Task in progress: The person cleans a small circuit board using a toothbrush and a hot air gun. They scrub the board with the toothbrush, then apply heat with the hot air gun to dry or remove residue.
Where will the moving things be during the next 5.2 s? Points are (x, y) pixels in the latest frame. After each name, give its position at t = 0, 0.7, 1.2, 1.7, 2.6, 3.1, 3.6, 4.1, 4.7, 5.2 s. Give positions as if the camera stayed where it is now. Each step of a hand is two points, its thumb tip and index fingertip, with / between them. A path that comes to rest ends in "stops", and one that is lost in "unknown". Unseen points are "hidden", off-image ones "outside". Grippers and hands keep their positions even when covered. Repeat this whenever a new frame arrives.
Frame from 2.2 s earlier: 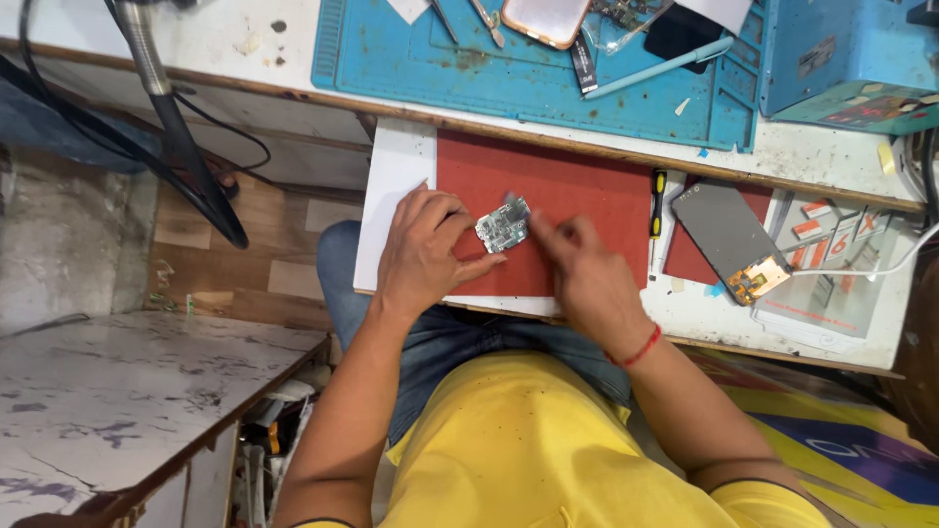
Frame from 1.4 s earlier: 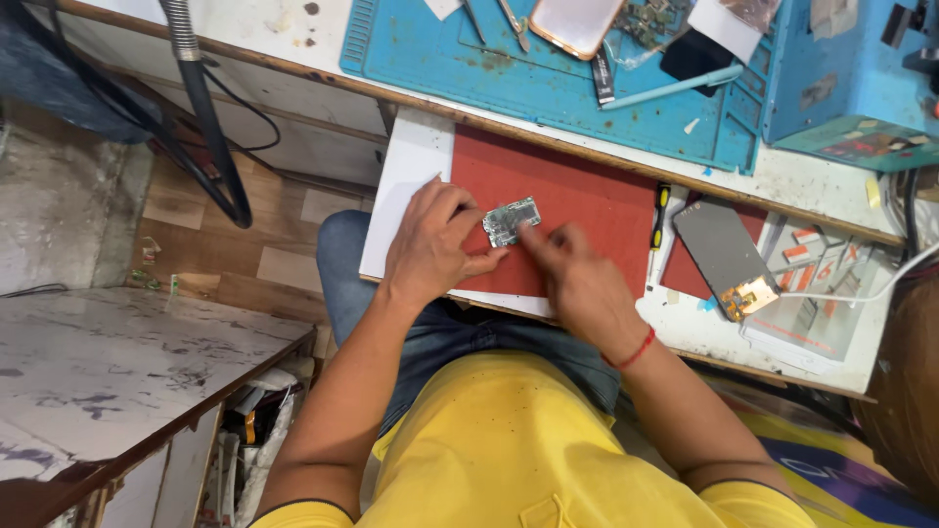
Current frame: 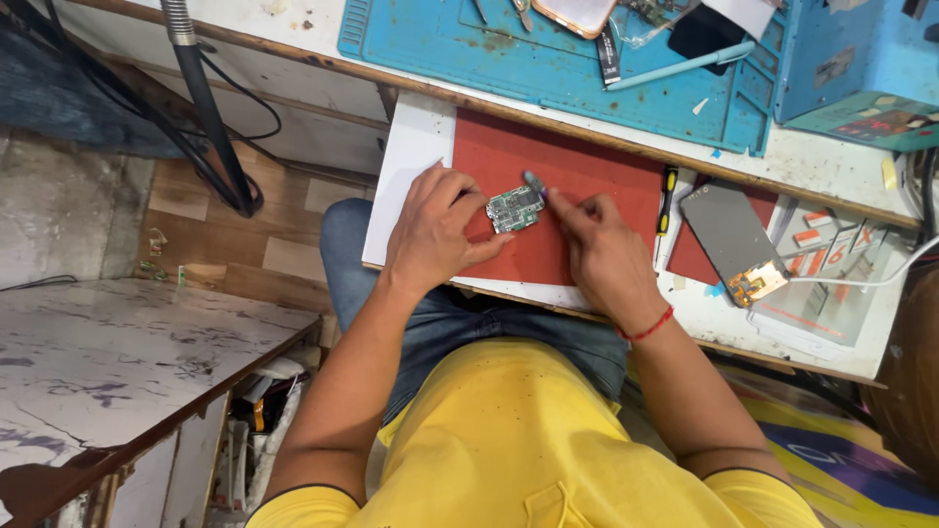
purple and teal toothbrush: (540, 189) (536, 205) (543, 195) (541, 200) (518, 224) (523, 222) (531, 205) (541, 203) (527, 221) (530, 222)
right hand: (575, 234)/(552, 198) (573, 250)/(548, 211) (574, 242)/(555, 203) (571, 251)/(550, 208) (553, 266)/(525, 223) (557, 266)/(527, 219) (564, 252)/(539, 211) (565, 249)/(549, 209) (561, 267)/(535, 222) (559, 265)/(537, 220)

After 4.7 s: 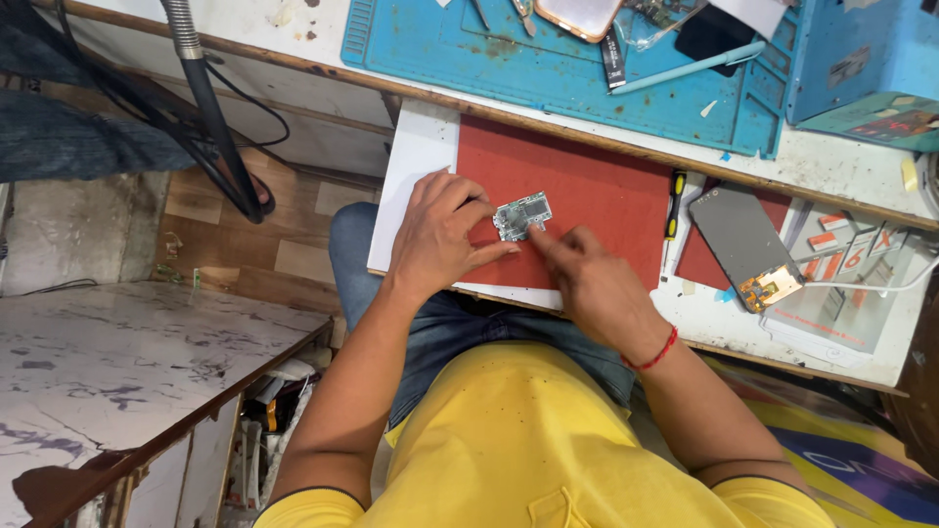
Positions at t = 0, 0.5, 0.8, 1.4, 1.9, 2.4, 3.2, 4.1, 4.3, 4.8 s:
purple and teal toothbrush: (527, 224) (529, 226) (527, 205) (534, 206) (536, 207) (532, 199) (514, 233) (544, 207) stops
right hand: (561, 270)/(534, 226) (560, 269)/(536, 224) (559, 252)/(533, 209) (565, 251)/(543, 211) (570, 248)/(542, 202) (565, 250)/(541, 209) (554, 269)/(523, 229) (578, 255)/(555, 212) stops

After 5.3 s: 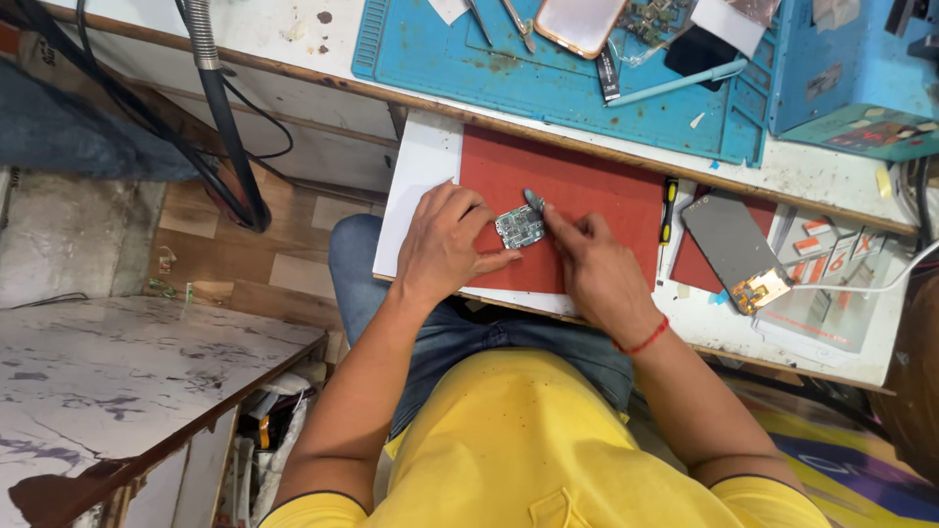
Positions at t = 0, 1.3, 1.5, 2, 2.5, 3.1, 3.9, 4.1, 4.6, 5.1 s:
purple and teal toothbrush: (538, 205) (529, 228) (536, 216) (527, 239) (522, 243) (541, 212) (601, 203) (616, 204) (636, 224) (652, 239)
black hot air gun: hidden hidden hidden hidden hidden hidden hidden outside outside (535, 211)
left hand: (513, 258)/(491, 223) (512, 250)/(495, 221) (510, 250)/(495, 221) (514, 256)/(498, 217) (513, 259)/(491, 225) (515, 262)/(492, 223) (513, 256)/(490, 209) (310, 52)/(247, 6) outside (508, 317)/(470, 291)
right hand: (565, 257)/(548, 217) (570, 269)/(535, 230) (578, 258)/(544, 219) (565, 273)/(533, 239) (559, 281)/(529, 241) (572, 263)/(547, 218) (605, 233)/(604, 199) (620, 229)/(621, 202) (615, 234)/(634, 198) (544, 226)/(563, 195)

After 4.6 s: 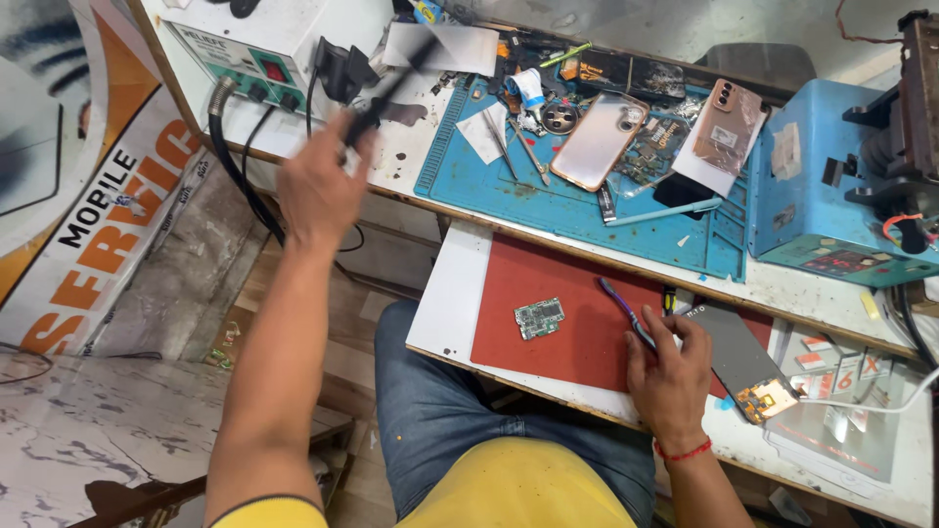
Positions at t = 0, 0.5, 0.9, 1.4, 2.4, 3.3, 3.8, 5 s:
black hot air gun: (370, 114) (556, 306) (447, 315) (444, 317) (450, 326) (457, 335) (463, 347) (455, 334)
left hand: (369, 137)/(347, 118) (521, 389)/(492, 363) (478, 309)/(480, 303) (479, 312)/(477, 301) (478, 316)/(476, 306) (489, 336)/(482, 315) stops
right hand: (628, 334)/(644, 305) (564, 320)/(581, 296) (534, 337)/(567, 294) (563, 343)/(577, 315) (554, 341)/(553, 297) (564, 335)/(554, 302) (563, 332)/(556, 299) (557, 328)/(552, 298)

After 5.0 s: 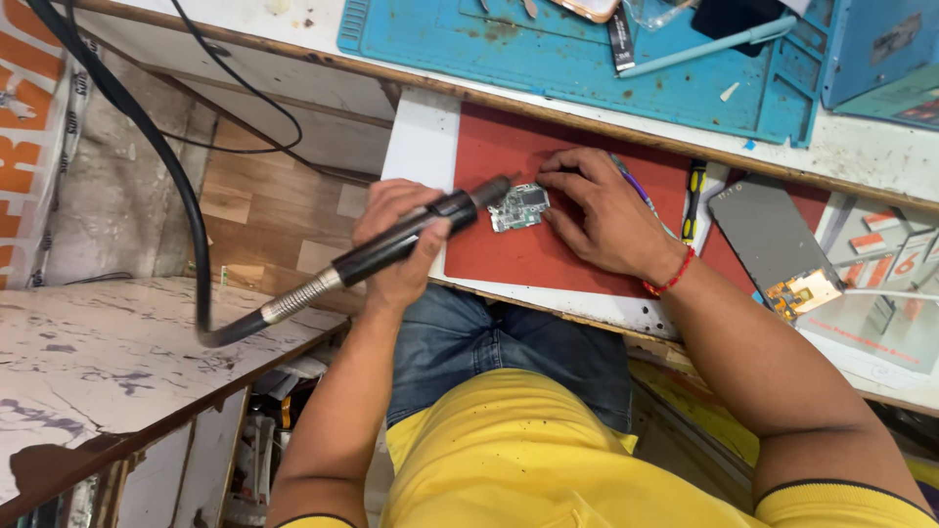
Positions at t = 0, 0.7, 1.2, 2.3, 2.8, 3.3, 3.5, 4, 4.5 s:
black hot air gun: (412, 235) (414, 250) (414, 255) (417, 255) (398, 237) (400, 247) (400, 248) (409, 252) (421, 240)
left hand: (456, 230)/(443, 206) (447, 236)/(442, 213) (445, 233)/(437, 211) (443, 231)/(434, 212) (429, 221)/(421, 205) (434, 229)/(428, 209) (433, 232)/(428, 214) (432, 227)/(426, 211) (456, 222)/(442, 198)
right hand: (547, 214)/(539, 177) (548, 214)/(540, 176) (544, 215)/(537, 177) (539, 217)/(532, 174) (534, 231)/(530, 177) (537, 227)/(533, 172) (538, 226)/(534, 172) (539, 228)/(533, 173) (556, 211)/(543, 172)

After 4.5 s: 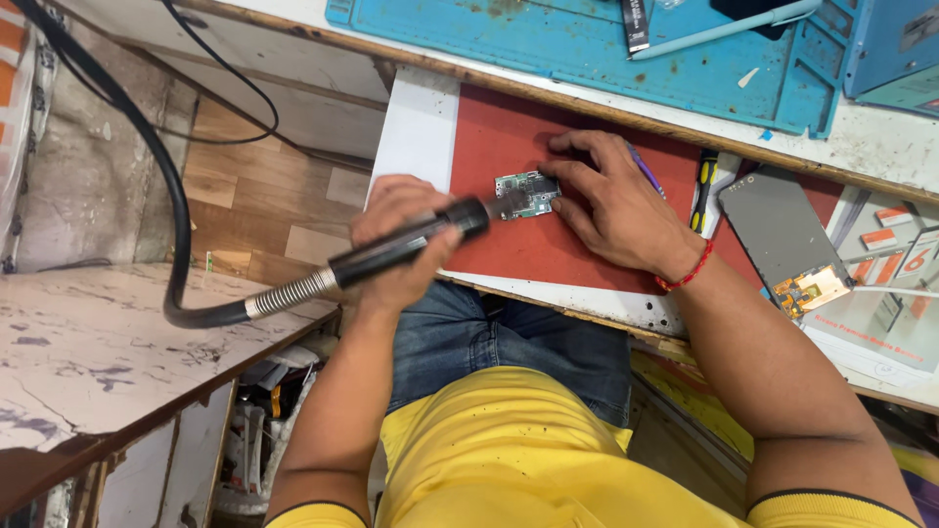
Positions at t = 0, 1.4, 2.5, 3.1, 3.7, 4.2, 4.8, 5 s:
black hot air gun: (418, 239) (420, 244) (420, 247) (403, 225) (406, 227) (402, 230) (409, 245) (410, 247)
left hand: (455, 220)/(439, 194) (454, 223)/(441, 203) (455, 225)/(443, 205) (449, 220)/(437, 200) (445, 211)/(431, 190) (441, 223)/(434, 204) stops

